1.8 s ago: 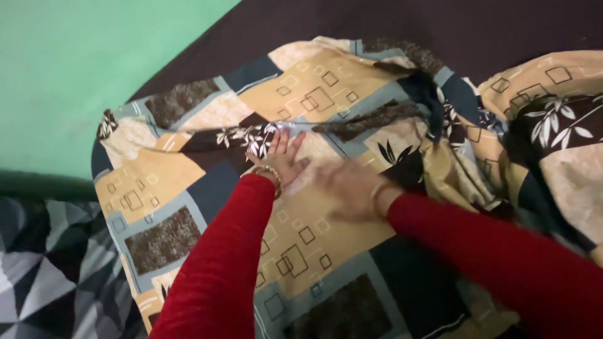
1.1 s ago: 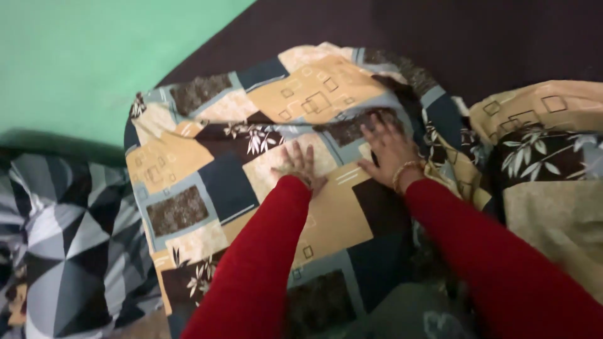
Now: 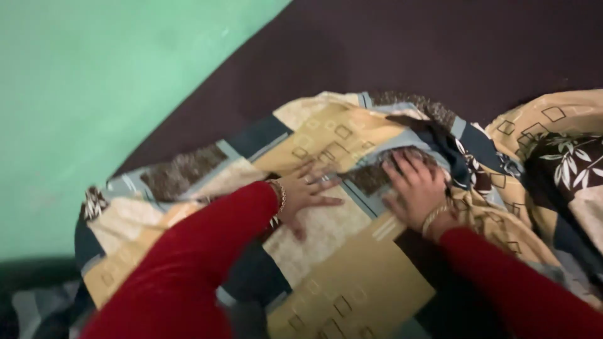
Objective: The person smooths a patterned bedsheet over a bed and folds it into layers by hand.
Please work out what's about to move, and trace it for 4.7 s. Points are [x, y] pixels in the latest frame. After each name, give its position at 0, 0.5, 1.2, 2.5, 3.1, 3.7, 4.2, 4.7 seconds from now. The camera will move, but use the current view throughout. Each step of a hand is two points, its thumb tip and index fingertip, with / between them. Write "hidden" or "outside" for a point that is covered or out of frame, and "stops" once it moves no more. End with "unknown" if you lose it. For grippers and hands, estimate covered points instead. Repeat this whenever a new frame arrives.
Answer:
patterned patchwork bedsheet: [349, 231] [343, 224] [362, 188] [325, 186] [323, 185] [311, 186] [293, 188] [292, 177]
left hand: [297, 239]/[341, 202] [337, 124]/[332, 89] [356, 112]/[348, 106] [297, 130]/[299, 137] [251, 64]/[248, 58] [268, 64]/[254, 47] [277, 180]/[303, 155] [252, 124]/[255, 84]
right hand: [385, 200]/[387, 165] [374, 191]/[373, 163] [352, 128]/[369, 119] [377, 69]/[383, 66] [375, 110]/[390, 57] [307, 167]/[301, 130] [292, 191]/[282, 155] [317, 126]/[323, 100]

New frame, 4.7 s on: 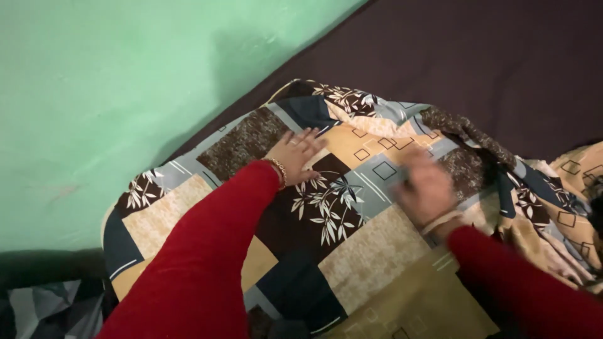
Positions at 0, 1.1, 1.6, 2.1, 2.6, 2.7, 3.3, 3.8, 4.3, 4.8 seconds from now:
patterned patchwork bedsheet: [363, 235] [363, 243] [365, 243] [360, 244] [367, 246] [369, 229] [378, 248] [370, 247] [367, 247] [362, 248]
left hand: [319, 176]/[327, 138] [347, 221]/[364, 198] [347, 220]/[364, 196] [358, 204]/[368, 182] [359, 196]/[366, 166] [351, 195]/[362, 165] [300, 169]/[305, 158] [280, 160]/[273, 149] [282, 181]/[275, 183] [285, 141]/[262, 104]
right hand: [394, 186]/[403, 162] [430, 159]/[431, 151] [440, 136]/[445, 138] [471, 112]/[477, 110] [377, 202]/[371, 178] [357, 280]/[330, 246] [361, 226]/[355, 197] [359, 203]/[368, 167] [357, 201]/[370, 177] [351, 204]/[359, 166]

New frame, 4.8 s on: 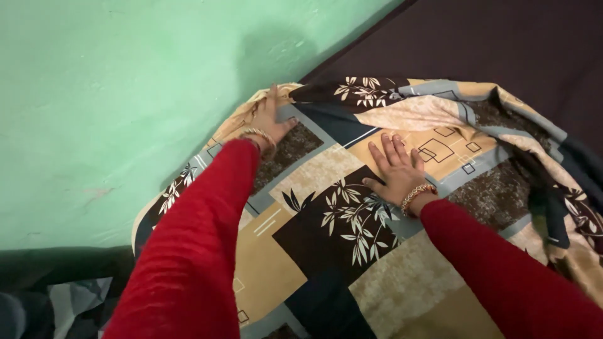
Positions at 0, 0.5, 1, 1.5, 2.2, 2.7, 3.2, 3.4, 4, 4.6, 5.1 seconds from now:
patterned patchwork bedsheet: [377, 226] [364, 236] [352, 239] [361, 242] [334, 243] [342, 249] [348, 249] [338, 245] [323, 195] [331, 189] [351, 181]
left hand: [296, 120]/[272, 84] [312, 149]/[303, 117] [337, 200]/[337, 164] [322, 202]/[319, 170] [231, 192]/[205, 173] [310, 207]/[298, 174] [338, 222]/[332, 178] [325, 199]/[316, 159] [302, 145]/[286, 115] [307, 141]/[290, 114] [319, 147]/[306, 114]
right hand: [365, 182]/[372, 143] [324, 226]/[316, 187] [347, 210]/[351, 171] [384, 184]/[405, 142] [329, 187]/[344, 149] [306, 248]/[305, 211] [335, 204]/[346, 164] [348, 187]/[360, 146] [335, 147]/[353, 114] [353, 154]/[361, 116] [422, 102]/[427, 100]

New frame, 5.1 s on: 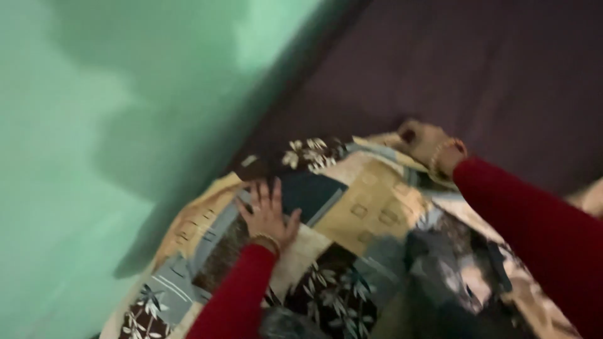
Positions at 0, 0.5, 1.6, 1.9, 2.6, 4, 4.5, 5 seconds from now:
patterned patchwork bedsheet: [339, 250] [354, 228] [347, 230] [345, 234] [337, 250] [336, 273] [355, 247] [402, 228]
left hand: [298, 214]/[275, 181] [307, 212]/[284, 180] [294, 190]/[265, 165] [274, 181]/[241, 158] [235, 206]/[228, 202] [347, 232]/[341, 203] [353, 195]/[332, 158] [359, 181]/[331, 158]
right hand: [397, 145]/[401, 137] [399, 91]/[398, 78] [404, 112]/[420, 92] [423, 120]/[435, 127] [370, 136]/[369, 82] [333, 172]/[325, 142] [341, 189]/[335, 158] [426, 211]/[430, 160]

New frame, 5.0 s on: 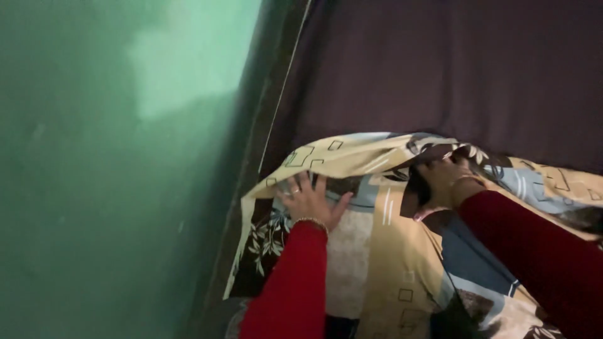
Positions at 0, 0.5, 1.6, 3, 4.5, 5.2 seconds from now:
patterned patchwork bedsheet: [396, 240] [425, 220] [445, 267] [516, 297] [529, 296] [561, 334]
left hand: [350, 194]/[320, 170] [362, 182]/[328, 164] [335, 167]/[303, 144] outside/[531, 330] [468, 243]/[479, 215] [502, 313]/[507, 305]
right hand: [418, 222]/[419, 168] [433, 187]/[422, 139] [485, 268]/[448, 240] outside outside outside/[544, 338]

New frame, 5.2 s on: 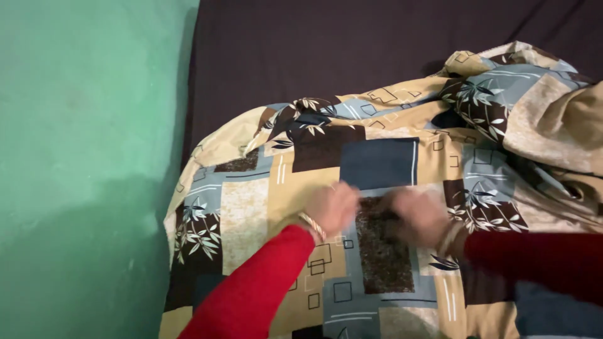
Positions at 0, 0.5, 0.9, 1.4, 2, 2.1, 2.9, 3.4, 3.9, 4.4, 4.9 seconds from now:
patterned patchwork bedsheet: [391, 198] [383, 203] [373, 188] [356, 183] [352, 182] [347, 178] [343, 187] [361, 190] [356, 168] [379, 176] [389, 170]
left hand: [354, 209]/[355, 202] [309, 197]/[299, 169] [316, 221]/[319, 187] [296, 295]/[327, 271] [211, 190]/[193, 176] [201, 173]/[173, 161] [261, 183]/[246, 155] [397, 231]/[388, 190] [375, 193]/[364, 163] [391, 171]/[382, 148] [385, 176]/[379, 147]
right hand: [394, 231]/[385, 208] [382, 193]/[376, 152] [390, 273]/[354, 251] [373, 261]/[332, 240] [335, 188]/[326, 162] [331, 214]/[311, 187] [364, 189]/[344, 156] [433, 225]/[406, 187] [381, 194]/[380, 156] [393, 168]/[399, 151] [392, 179]/[397, 161]

